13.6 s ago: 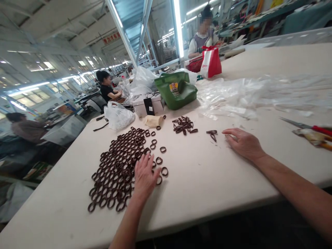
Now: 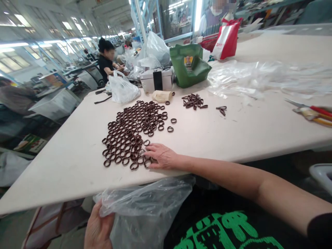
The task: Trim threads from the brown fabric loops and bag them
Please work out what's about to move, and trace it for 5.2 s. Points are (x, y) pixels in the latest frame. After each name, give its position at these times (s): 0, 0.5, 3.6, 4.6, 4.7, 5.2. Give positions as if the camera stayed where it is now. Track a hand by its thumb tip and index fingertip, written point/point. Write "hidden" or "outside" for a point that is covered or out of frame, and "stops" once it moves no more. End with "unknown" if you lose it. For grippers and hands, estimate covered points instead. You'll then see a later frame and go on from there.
large clear plastic bag: hidden (131, 225) hidden (130, 226) (142, 217) (144, 215)
right hand: (148, 168)/(144, 156) (139, 217)/(141, 219) (141, 155)/(136, 146) (139, 209)/(136, 210) (142, 182)/(135, 179) (146, 163)/(141, 155)

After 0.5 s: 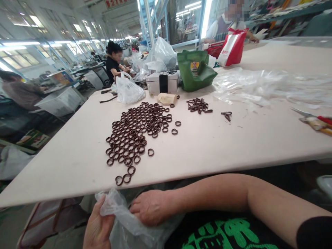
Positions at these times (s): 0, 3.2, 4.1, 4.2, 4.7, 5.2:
large clear plastic bag: (132, 227) hidden (131, 227) (143, 218) (146, 217) (146, 218)
right hand: (141, 218)/(143, 221) (145, 156)/(141, 146) (141, 210)/(138, 211) (146, 182)/(139, 179) (150, 164)/(145, 155) (126, 178)/(120, 176)

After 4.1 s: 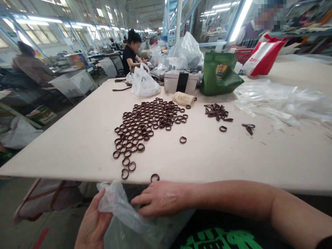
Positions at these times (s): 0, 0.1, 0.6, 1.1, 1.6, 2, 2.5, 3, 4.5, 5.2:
large clear plastic bag: (132, 225) (145, 218) (148, 218) (149, 218) (150, 218) (150, 216) (149, 217) (148, 217) hidden (146, 207)
brown fabric loop: (125, 174) (125, 174) (125, 174) (125, 174) (125, 174) (130, 171) (127, 172) (122, 173) (167, 147) (197, 137)
brown fabric loop: (132, 166) (132, 166) (132, 166) (132, 166) (137, 173) (141, 178) stops
right hand: (148, 210)/(144, 211) (156, 183)/(149, 178) (161, 164)/(156, 154) (135, 173)/(129, 170) (132, 178)/(128, 174) (133, 172)/(134, 172) (127, 178)/(130, 169) (127, 172)/(124, 167) (172, 149)/(169, 150) (196, 139)/(194, 136)

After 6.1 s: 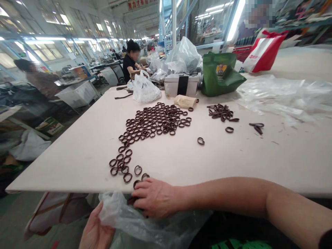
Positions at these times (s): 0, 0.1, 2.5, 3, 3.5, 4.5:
large clear plastic bag: (145, 227) (130, 228) hidden hidden (123, 212) (152, 214)
bunch of brown fabric loops: (137, 190) (143, 198) hidden hidden hidden hidden
right hand: (142, 215)/(140, 206) (147, 234)/(148, 229) (183, 128)/(182, 123) unknown

